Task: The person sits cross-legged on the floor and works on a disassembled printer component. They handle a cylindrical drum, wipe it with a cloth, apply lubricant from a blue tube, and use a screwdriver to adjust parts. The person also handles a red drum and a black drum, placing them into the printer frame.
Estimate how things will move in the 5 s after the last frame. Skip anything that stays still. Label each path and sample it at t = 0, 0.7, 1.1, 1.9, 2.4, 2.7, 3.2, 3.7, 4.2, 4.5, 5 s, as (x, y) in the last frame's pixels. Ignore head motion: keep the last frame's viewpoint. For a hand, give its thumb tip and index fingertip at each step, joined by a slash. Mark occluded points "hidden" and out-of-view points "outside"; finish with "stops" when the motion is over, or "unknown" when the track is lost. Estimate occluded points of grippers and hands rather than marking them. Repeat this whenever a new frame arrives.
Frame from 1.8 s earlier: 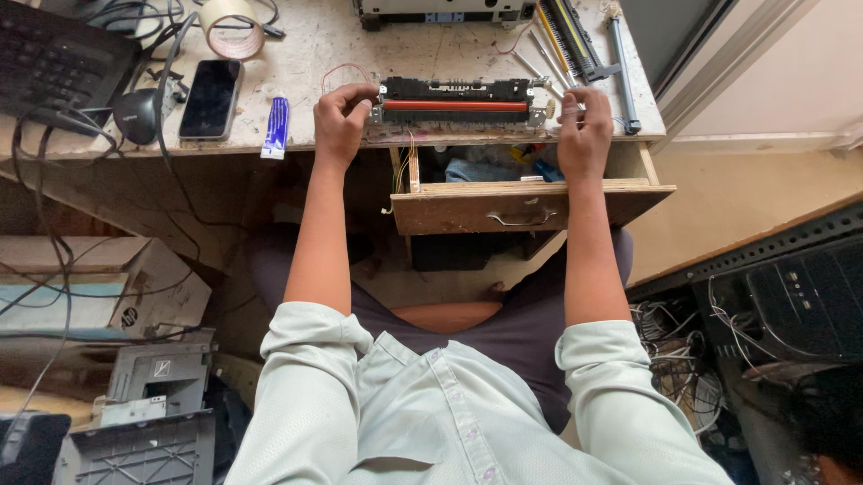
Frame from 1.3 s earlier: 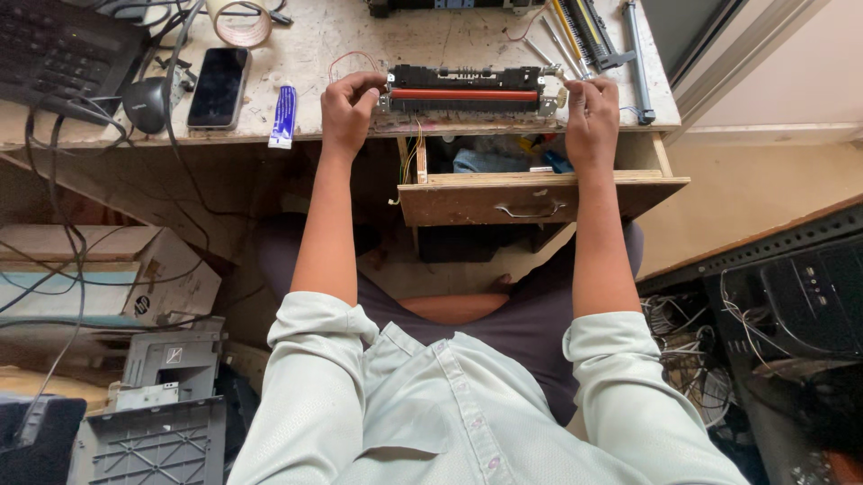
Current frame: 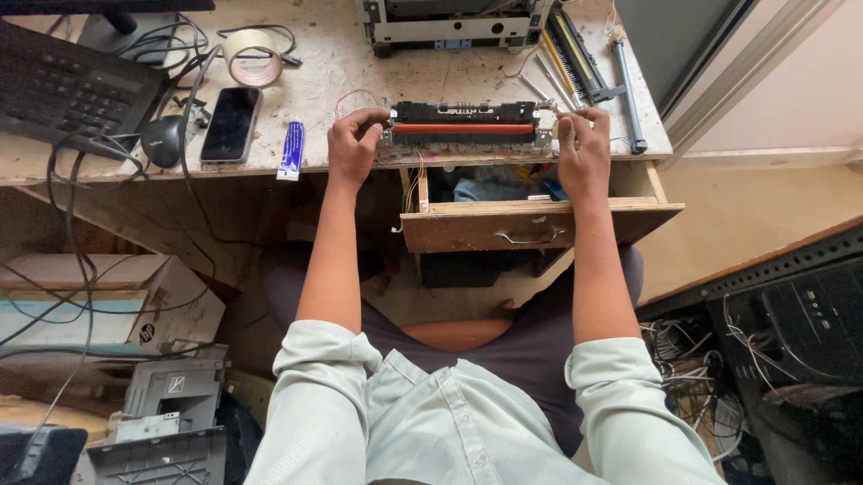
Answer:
small blue flip-cap bottle: (553, 190) (553, 190) (553, 190) (553, 190) (553, 190) (553, 190) (553, 190) (553, 190) (553, 190) (553, 190) (562, 236)
blue-grey cloth: (488, 191) (488, 191) (488, 191) (488, 191) (488, 191) (488, 191) (486, 223) (517, 213) (493, 208) stops
left hand: (376, 125)/(387, 114) (376, 124)/(387, 114) (377, 125)/(386, 114) (377, 124)/(386, 113) (377, 126)/(387, 117) (375, 128)/(385, 121) (379, 125)/(391, 119) (376, 127)/(387, 120) (375, 125)/(384, 118) (377, 126)/(380, 119) (551, 234)/(518, 239)
right hand: (565, 118)/(561, 117) (560, 118)/(563, 116) (560, 120)/(564, 114) (550, 150)/(544, 170) (532, 216)/(538, 210) (517, 232)/(523, 223) (516, 233)/(526, 219) (562, 222)/(574, 202) (547, 204)/(552, 202) (567, 239)/(585, 220) (568, 245)/(572, 229)

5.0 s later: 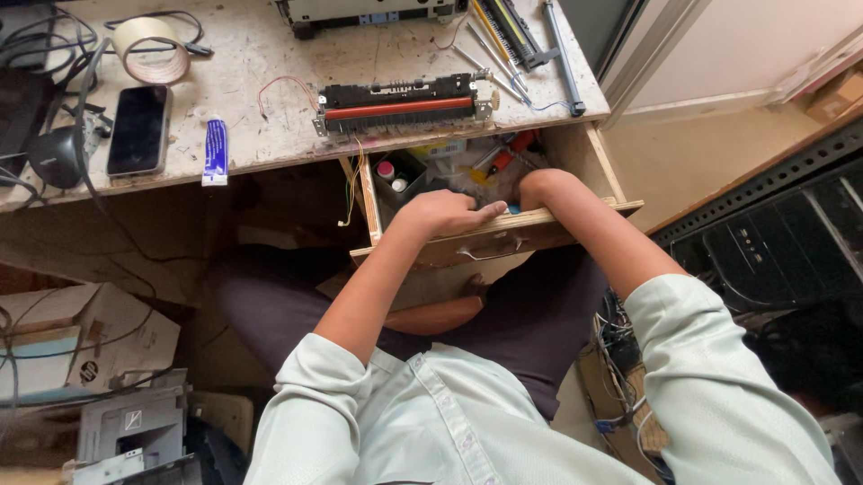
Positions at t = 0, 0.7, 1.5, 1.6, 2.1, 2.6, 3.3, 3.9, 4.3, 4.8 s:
small blue flip-cap bottle: (514, 209) (444, 152) (420, 173) (421, 174) (432, 176) (429, 178) (431, 167) (425, 156) (383, 149) (359, 151)
left hand: (502, 209)/(471, 217) (447, 150)/(440, 124) (436, 149)/(432, 137) (435, 151)/(432, 138) (433, 153)/(436, 136) (432, 154)/(432, 135) (417, 133)/(423, 123) (449, 165)/(438, 138) (437, 149)/(423, 140) (437, 153)/(420, 143)
right hand: (524, 214)/(526, 197) (468, 163)/(464, 142) (445, 186)/(458, 152) (444, 186)/(456, 150) (441, 193)/(456, 159) (441, 194)/(457, 159) (443, 189)/(449, 158) (446, 181)/(448, 153) (516, 81)/(521, 78) (504, 66)/(504, 51)

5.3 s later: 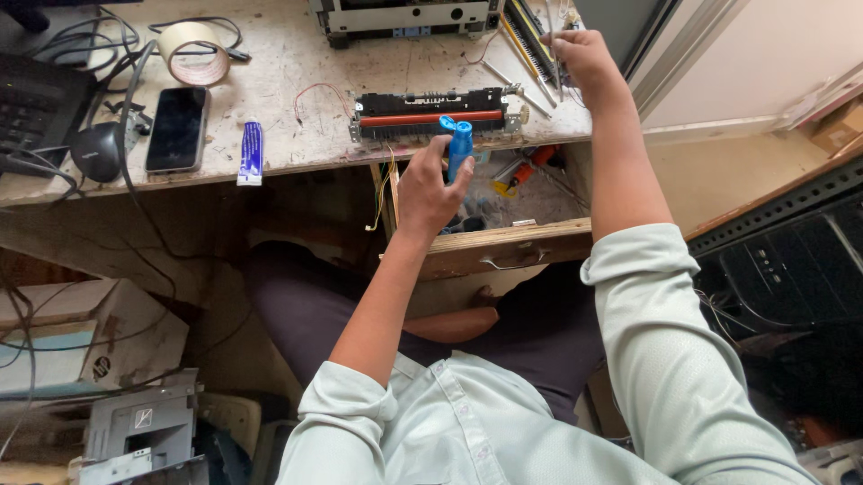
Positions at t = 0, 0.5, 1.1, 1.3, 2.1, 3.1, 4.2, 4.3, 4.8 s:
small blue flip-cap bottle: (458, 147) (455, 137) (466, 134) (465, 133) (472, 132) (473, 132) (455, 137) stops
long metal screwdriver shaft: (553, 47) (599, 86) (619, 103) (612, 109) (615, 114) (614, 118) (614, 60) stops
left hand: (470, 162)/(454, 151) (467, 153)/(449, 133) (452, 154)/(458, 118) (449, 151)/(460, 116) (450, 141)/(465, 114) (438, 143)/(464, 113) (458, 154)/(448, 129) stops
right hand: (554, 51)/(541, 47) (575, 95)/(560, 102) (555, 126)/(541, 130) (553, 129)/(540, 133) (550, 130)/(537, 133) (549, 131)/(535, 135) (568, 73)/(562, 78) (565, 73)/(559, 78) (556, 77)/(551, 83)

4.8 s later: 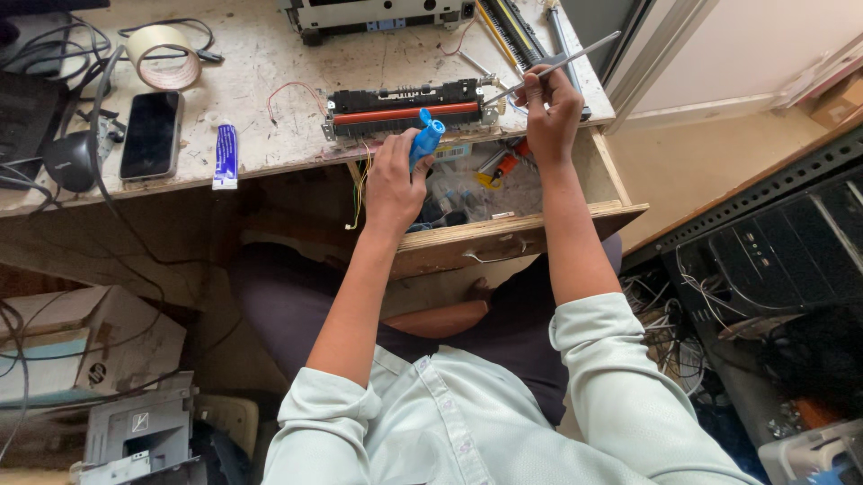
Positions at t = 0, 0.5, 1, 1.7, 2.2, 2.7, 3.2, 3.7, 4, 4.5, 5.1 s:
small blue flip-cap bottle: (426, 139) (425, 139) (420, 140) (425, 141) (437, 144) (440, 145) (442, 145) (442, 146) (442, 146) (439, 143) (431, 164)
long metal screwdriver shaft: (553, 69) (551, 68) (559, 66) (525, 98) (531, 130) (531, 130) (530, 130) (529, 130) (529, 130) (528, 130) (444, 71)
left hand: (431, 156)/(420, 133) (431, 155)/(420, 133) (427, 156)/(414, 131) (421, 159)/(415, 127) (429, 157)/(431, 127) (414, 158)/(433, 129) (412, 159)/(433, 130) (410, 159)/(433, 130) (411, 159)/(434, 131) (412, 161)/(429, 128) (438, 179)/(421, 162)
right hand: (529, 72)/(526, 78) (529, 71)/(525, 78) (538, 68)/(531, 75) (520, 96)/(509, 108) (525, 124)/(513, 133) (524, 124)/(511, 132) (523, 124)/(509, 135) (522, 125)/(510, 138) (521, 125)/(510, 139) (525, 124)/(513, 135) (426, 75)/(420, 82)

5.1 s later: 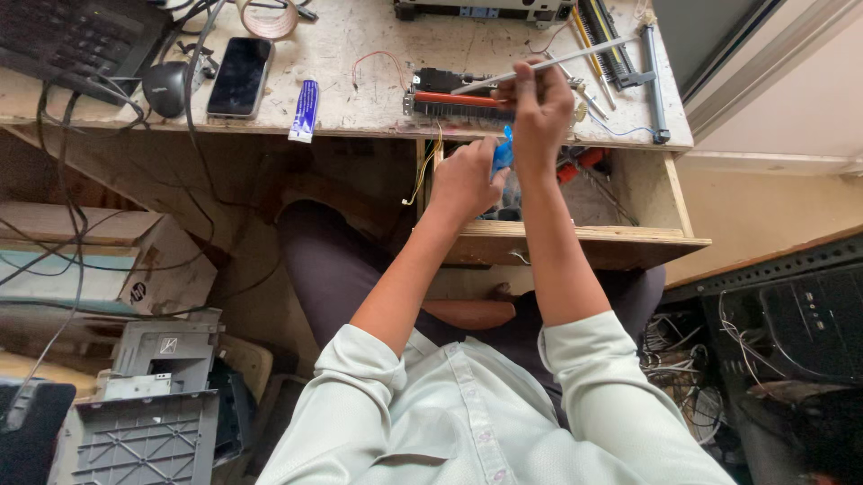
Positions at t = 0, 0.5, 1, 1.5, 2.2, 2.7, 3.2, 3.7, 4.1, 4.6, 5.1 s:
small blue flip-cap bottle: (502, 156) (518, 151) (517, 150) (517, 147) (519, 147) (509, 139) (516, 148) (518, 158) (520, 166) (515, 178) (523, 204)
long metal screwdriver shaft: (542, 65) (477, 53) (464, 67) (462, 67) (468, 67) (700, 82) (684, 90) (679, 91) (652, 91) (671, 88) (664, 88)
left hand: (505, 173)/(492, 152) (502, 181)/(493, 156) (500, 178)/(492, 160) (498, 177)/(493, 164) (502, 176)/(498, 156) (512, 162)/(499, 121) (510, 168)/(515, 117) (513, 174)/(528, 128) (514, 183)/(531, 143) (517, 191)/(520, 161) (509, 194)/(512, 186)
right hand: (523, 65)/(515, 71) (452, 64)/(456, 64) (443, 74)/(446, 68) (444, 75)/(447, 69) (452, 71)/(454, 67) (680, 72)/(663, 77) (662, 83)/(645, 90) (660, 83)/(645, 88) (631, 84)/(621, 91) (654, 80)/(641, 84) (651, 78)/(640, 80)

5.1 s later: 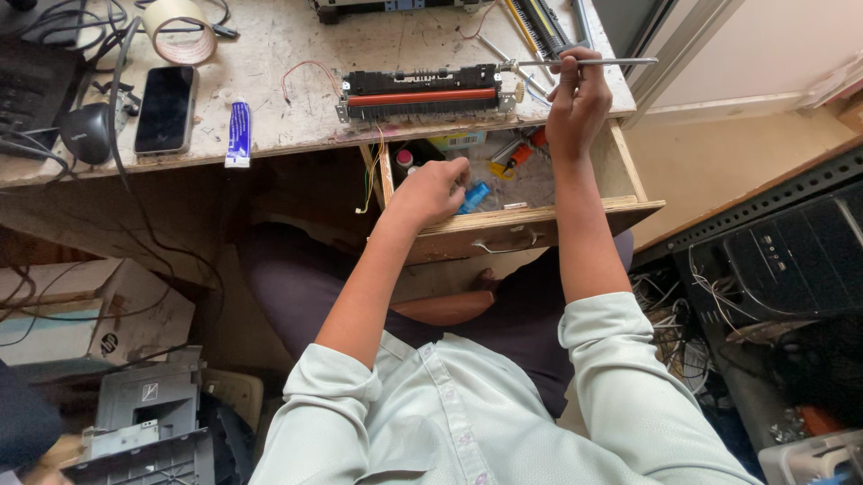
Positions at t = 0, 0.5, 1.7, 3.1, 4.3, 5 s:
long metal screwdriver shaft: (585, 62) (584, 61) (572, 67) (604, 53) (614, 72) (529, 56)
right hand: (571, 54)/(562, 57) (567, 54)/(559, 59) (558, 59)/(553, 62) (589, 49)/(580, 61) (620, 51)/(600, 64) (550, 79)/(549, 67)

